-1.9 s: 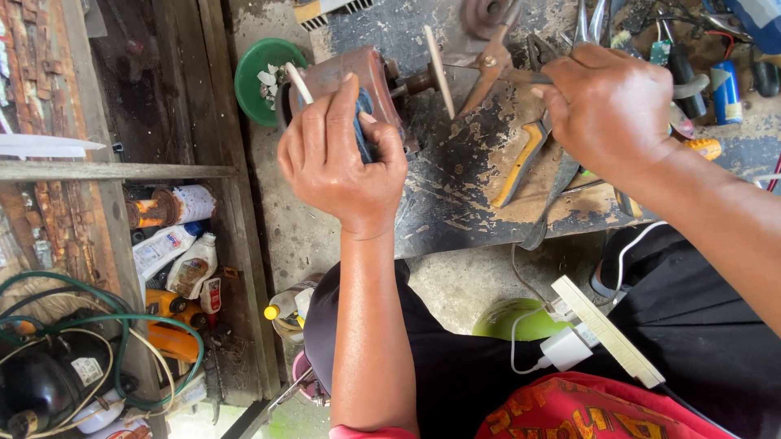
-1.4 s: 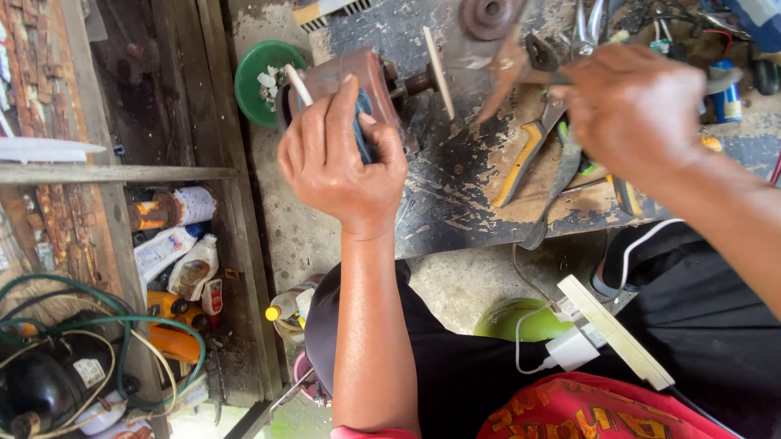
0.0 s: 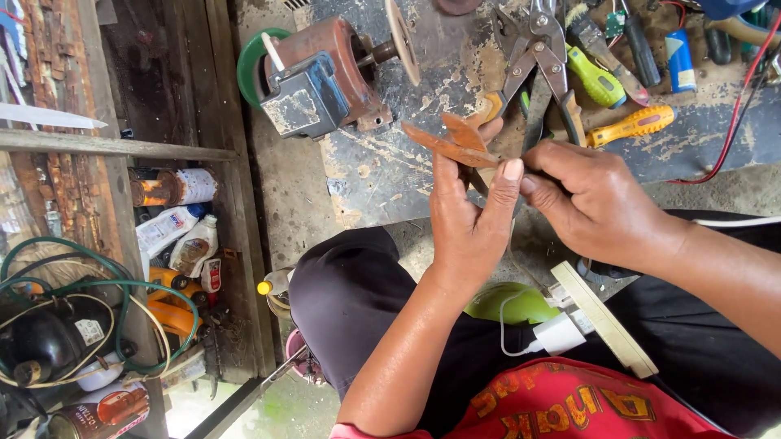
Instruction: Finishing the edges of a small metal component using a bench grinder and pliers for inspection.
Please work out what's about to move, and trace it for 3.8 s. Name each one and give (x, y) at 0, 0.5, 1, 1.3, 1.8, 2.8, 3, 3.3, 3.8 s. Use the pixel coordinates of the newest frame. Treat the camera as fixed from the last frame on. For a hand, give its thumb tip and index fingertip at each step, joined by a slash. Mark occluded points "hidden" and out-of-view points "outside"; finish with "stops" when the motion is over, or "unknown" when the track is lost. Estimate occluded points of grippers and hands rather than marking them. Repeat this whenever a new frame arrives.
rusty long-handled metal snips: (494, 163) (482, 174) (476, 168) (476, 161) (477, 140) (458, 87) (457, 77) (460, 72) (460, 69)
left hand: (514, 168)/(480, 122) (488, 171)/(465, 116) (481, 166)/(465, 121) (476, 157)/(471, 144) (461, 141)/(477, 143) (447, 100)/(448, 102) (447, 91)/(441, 101) (450, 91)/(443, 96) (458, 102)/(449, 89)
right hand: (520, 176)/(537, 186) (487, 221)/(457, 164) (475, 186)/(482, 205) (490, 202)/(496, 220) (528, 141)/(517, 115) (496, 125)/(473, 90) (489, 106)/(471, 80) (495, 98)/(479, 70) (501, 89)/(483, 56)

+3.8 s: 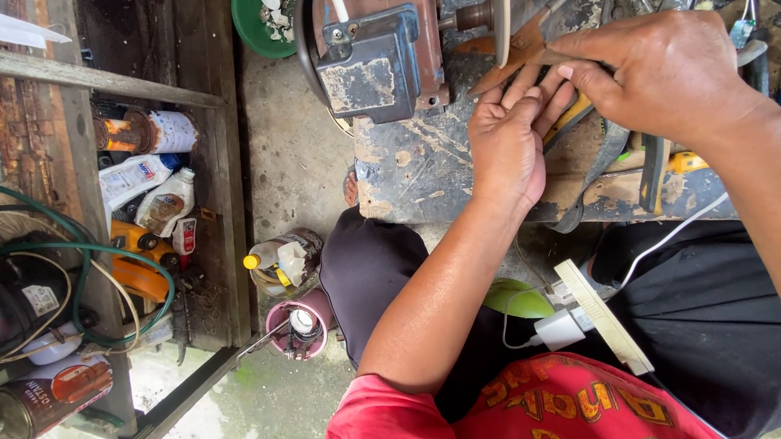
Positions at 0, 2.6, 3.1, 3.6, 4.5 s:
rusty long-handled metal snips: (537, 48) hidden hidden (568, 41) (565, 36)
left hand: (536, 91)/(524, 71) (424, 55)/(381, 30) (414, 59)/(381, 28) (409, 65)/(378, 30) (408, 68)/(377, 32)

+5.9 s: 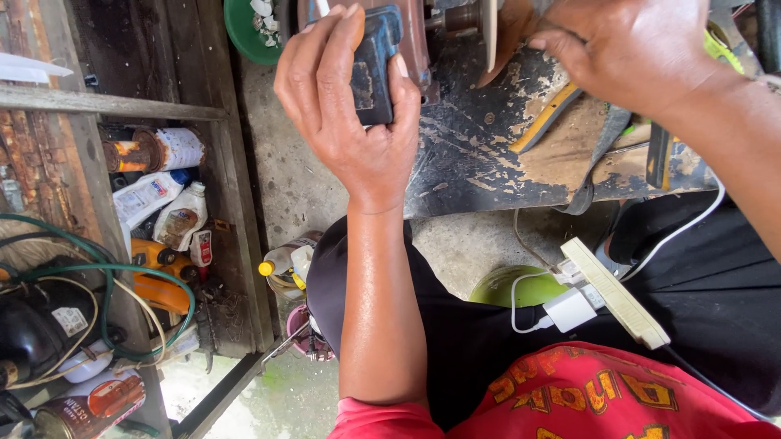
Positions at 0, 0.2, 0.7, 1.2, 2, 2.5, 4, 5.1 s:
rusty long-handled metal snips: (518, 25) (513, 27) (509, 38) (530, 37) (564, 21) (555, 30) (563, 41) (530, 54)

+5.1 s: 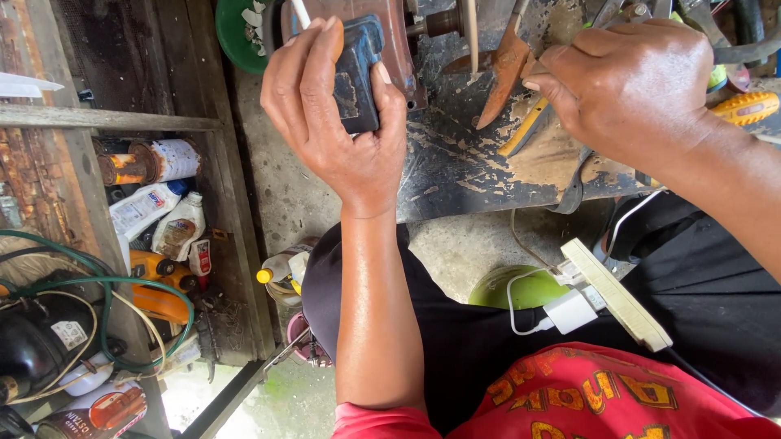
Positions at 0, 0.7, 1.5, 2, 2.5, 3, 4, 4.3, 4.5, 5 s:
rusty long-handled metal snips: (517, 57) (521, 62) (554, 40) (551, 63) (547, 89) (566, 49) (596, 104) (624, 120) (564, 80) (535, 55)
left hand: (369, 63)/(334, 35) (370, 64)/(334, 32) (374, 57)/(339, 28) (380, 49)/(326, 20) (424, 54)/(349, 8) (414, 60)/(330, 8) (712, 168)/(706, 120) (639, 137)/(596, 98) (397, 50)/(367, 1) outside
right hand: (541, 95)/(546, 57) (539, 91)/(560, 65) (578, 78)/(587, 39) unknown

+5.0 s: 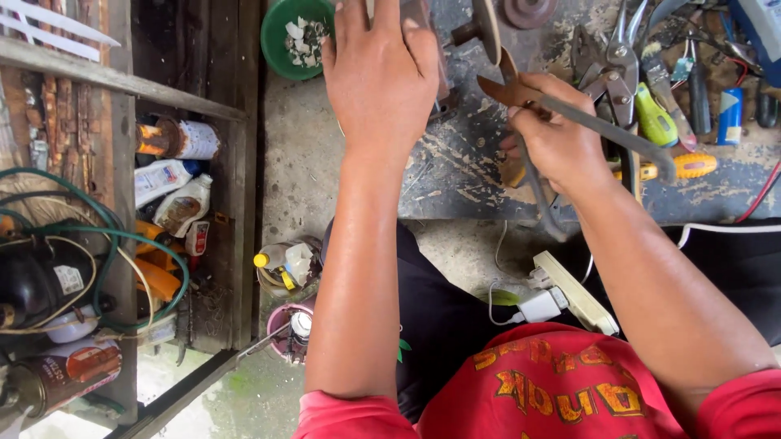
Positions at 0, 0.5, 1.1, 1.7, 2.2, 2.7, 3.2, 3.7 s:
rusty long-handled metal snips: (535, 100) (508, 96) (510, 99) (515, 106) (519, 114) (514, 100) (515, 93) (521, 98)
left hand: (405, 24)/outside (401, 29)/outside (405, 29)/outside (408, 31)/outside (411, 26)/outside (415, 19)/(411, 35) (385, 59)/(385, 71) (391, 51)/(392, 63)
right hand: (511, 109)/(522, 70) (502, 96)/(495, 83) (494, 102)/(493, 77) (501, 112)/(504, 83) (502, 117)/(505, 84) (499, 105)/(493, 76) (496, 110)/(493, 65) (505, 111)/(497, 72)

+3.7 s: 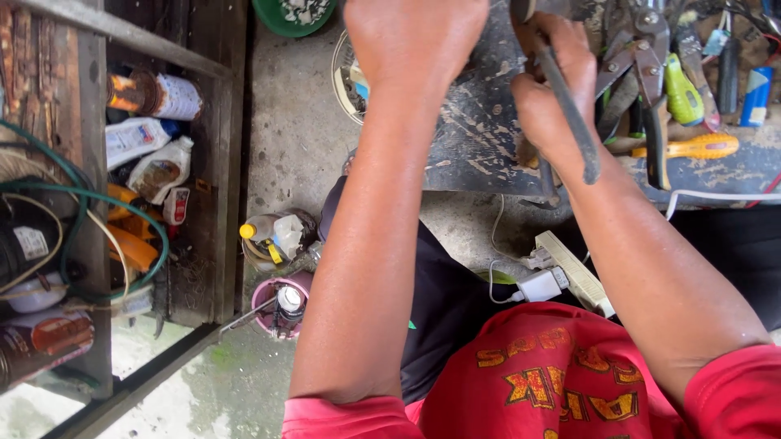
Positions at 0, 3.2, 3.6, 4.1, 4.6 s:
rusty long-handled metal snips: (545, 61) (535, 55) (537, 54) (537, 56) (538, 81)
left hand: outside/(410, 8) outside outside outside outside
right hand: (526, 75)/(523, 28) (524, 73)/(517, 9) (521, 67)/(522, 8) (521, 63)/(523, 7) (527, 85)/(521, 45)

